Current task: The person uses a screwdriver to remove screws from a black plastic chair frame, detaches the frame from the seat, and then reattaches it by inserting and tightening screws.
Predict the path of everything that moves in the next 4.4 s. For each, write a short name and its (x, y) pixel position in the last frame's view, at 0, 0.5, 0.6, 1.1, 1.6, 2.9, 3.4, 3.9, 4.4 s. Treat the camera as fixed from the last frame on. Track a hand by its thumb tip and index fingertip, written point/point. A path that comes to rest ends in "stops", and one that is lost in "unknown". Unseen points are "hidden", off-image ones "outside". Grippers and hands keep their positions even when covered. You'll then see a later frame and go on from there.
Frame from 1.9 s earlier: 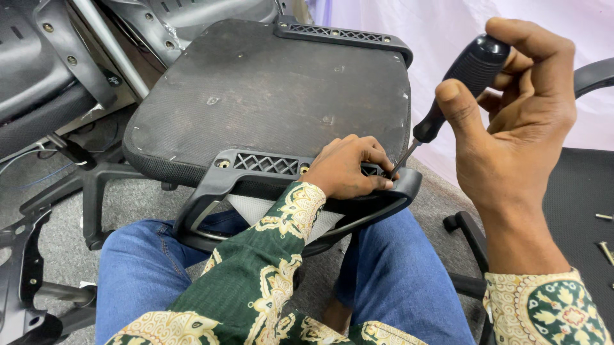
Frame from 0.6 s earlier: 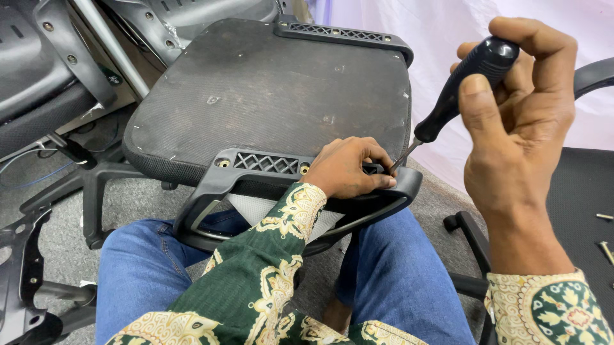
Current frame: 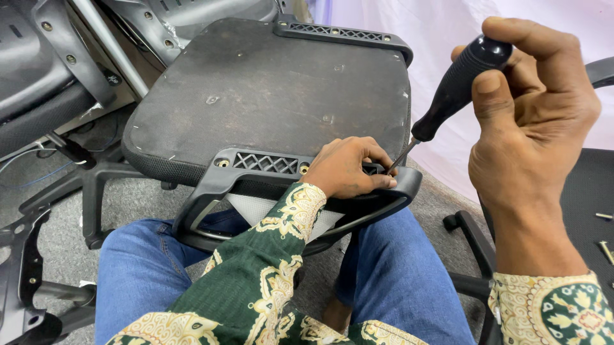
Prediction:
right hand: (469, 74)/(488, 50) (438, 85)/(489, 45) (444, 88)/(499, 43) (443, 86)/(495, 43) (451, 82)/(490, 34) (433, 77)/(475, 28) (416, 87)/(466, 60) (407, 90)/(455, 61) (417, 79)/(472, 21)

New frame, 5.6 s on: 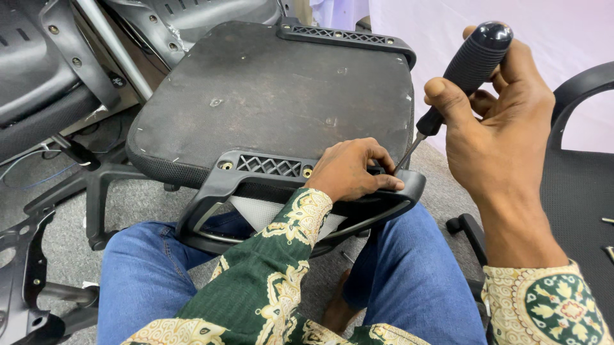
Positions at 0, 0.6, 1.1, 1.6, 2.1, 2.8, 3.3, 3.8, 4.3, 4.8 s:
black-handled screwdriver: (448, 99) (446, 95) (458, 95) (338, 124) (319, 128) (315, 127) (314, 124) (313, 139) stops
brass screw: hidden hidden (377, 158) (273, 130) (275, 117) (277, 121) stops
left hand: (404, 189)/(387, 172) (397, 188)/(387, 174) (382, 173)/(374, 163) (289, 133)/(286, 127) (275, 133)/(268, 125) (275, 129)/(271, 125) (275, 125)/(271, 120) (282, 116)/(278, 112) (459, 167)/(454, 158) (450, 217)/(440, 219)
right hand: (432, 83)/(465, 45) (451, 72)/(475, 35) (485, 62)/(510, 45) (367, 108)/(378, 104) (342, 137)/(353, 118) (349, 156)/(366, 121) (348, 155)/(367, 119) (357, 156)/(374, 119) (443, 185)/(463, 156) (458, 237)/(469, 225)

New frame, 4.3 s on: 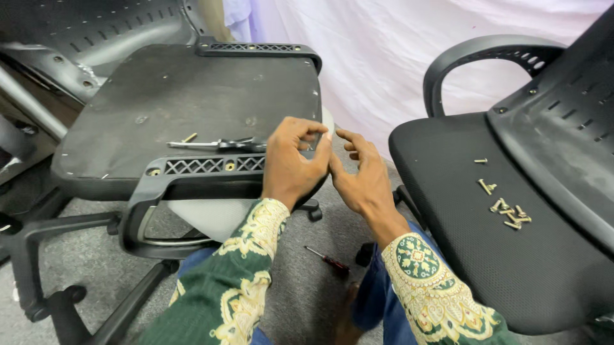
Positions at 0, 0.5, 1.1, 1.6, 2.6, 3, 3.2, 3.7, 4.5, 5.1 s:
red and black screwdriver: (328, 260) (328, 260) (328, 260) (328, 260) (328, 260) (328, 260) (328, 260) (326, 235) (327, 236) (331, 241)
left hand: (327, 136)/(324, 130) (355, 184)/(351, 189) (332, 216)/(329, 223) (320, 234)/(323, 246) (307, 226)/(314, 232) (310, 226)/(315, 231) (312, 223)/(317, 227) (318, 226)/(329, 232) (322, 229)/(329, 238) (327, 230)/(325, 241)
right hand: (329, 155)/(340, 129) (368, 199)/(378, 188) (349, 227)/(353, 225) (338, 248)/(344, 246) (329, 250)/(336, 243) (325, 248)/(330, 238) (324, 248)/(334, 234) (329, 248)/(334, 236) (328, 249)/(338, 241) (338, 243)/(343, 243)

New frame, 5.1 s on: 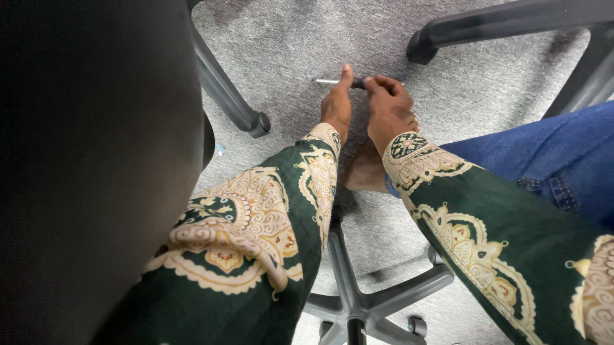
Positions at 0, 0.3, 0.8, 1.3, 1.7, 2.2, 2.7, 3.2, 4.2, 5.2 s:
red and black screwdriver: (356, 83) (360, 102) (366, 93) (356, 106) hidden hidden hidden hidden hidden hidden
left hand: (348, 62)/(348, 81) (349, 70)/(347, 86) (357, 80)/(367, 98) (365, 86)/(371, 106) (324, 104)/(332, 97) (269, 117)/(268, 106) (90, 192)/(110, 176) (34, 172)/(57, 164) (32, 111)/(33, 101) (108, 87)/(103, 75)
right hand: (369, 82)/(377, 80) (385, 95)/(392, 96) (385, 96)/(393, 96) (385, 94)/(391, 92) (338, 84)/(357, 77) (289, 101)/(304, 110) (139, 132)/(165, 123) (144, 86)/(196, 137) (156, 74)/(183, 97) (179, 57)/(203, 85)

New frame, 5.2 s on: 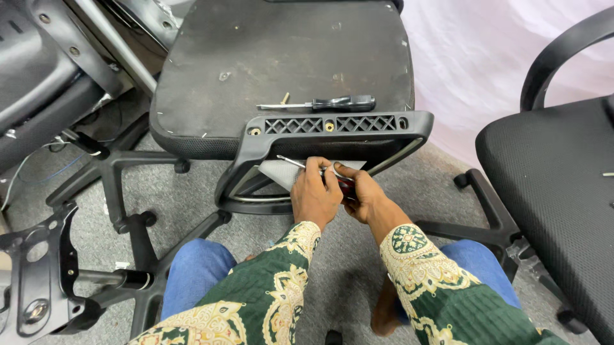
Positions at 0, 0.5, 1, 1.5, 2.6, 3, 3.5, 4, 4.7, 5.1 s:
red and black screwdriver: (324, 175) (329, 175) (330, 173) (331, 185) (314, 51) (315, 47) (317, 51) (311, 49) stops
brass screw: (285, 99) (285, 99) (285, 99) (285, 99) (285, 99) (285, 99) (285, 99) (285, 99) (304, 94) (305, 77)
left hand: (331, 169)/(325, 163) (333, 167)/(326, 163) (332, 164)/(325, 162) (332, 173)/(326, 176) (309, 39)/(306, 43) (309, 30)/(306, 37) (310, 44)/(312, 39) (308, 49)/(308, 41) (280, 37)/(293, 30) (300, 47)/(305, 45)
right hand: (339, 164)/(338, 179) (342, 165)/(341, 179) (340, 165)/(342, 181) (341, 176)/(342, 190) (335, 66)/(341, 52) (333, 57)/(336, 48) (341, 57)/(339, 41) (353, 119)/(352, 63) (312, 93)/(300, 90) (322, 75)/(314, 72)

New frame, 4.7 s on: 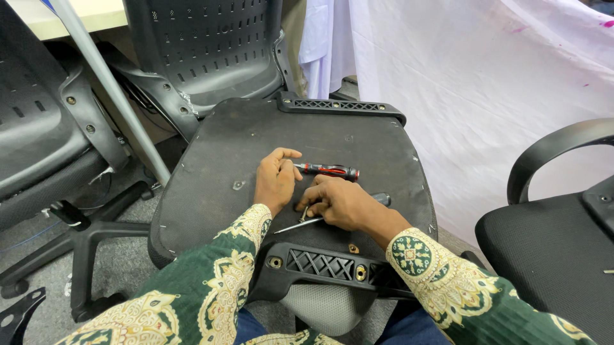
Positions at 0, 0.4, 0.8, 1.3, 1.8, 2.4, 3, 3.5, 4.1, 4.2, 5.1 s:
brass screw: (304, 214) (307, 199) (372, 169) (470, 175) (568, 229) outside outside outside stops
black plastic armrest frame: (361, 273) (361, 273) (361, 273) (361, 273) (361, 273) (361, 273) (361, 273) (361, 273) (361, 273) (373, 260) (375, 266)
left hand: (286, 162)/(297, 156) (303, 172)/(307, 170) (360, 161)/(364, 162) (451, 167)/(454, 169) (542, 227)/(542, 224) (600, 260)/(593, 246) outside/(611, 258) (504, 192)/(512, 185) (372, 186)/(389, 177) (361, 192)/(375, 185) (369, 190)/(370, 191)
right hand: (312, 213)/(300, 210) (321, 198)/(315, 194) (373, 173)/(371, 171) (456, 180)/(452, 182) (546, 231)/(540, 229) outside/(613, 262) outside (471, 204)/(470, 190) (346, 262)/(352, 235) (330, 303)/(331, 246) (353, 282)/(343, 251)

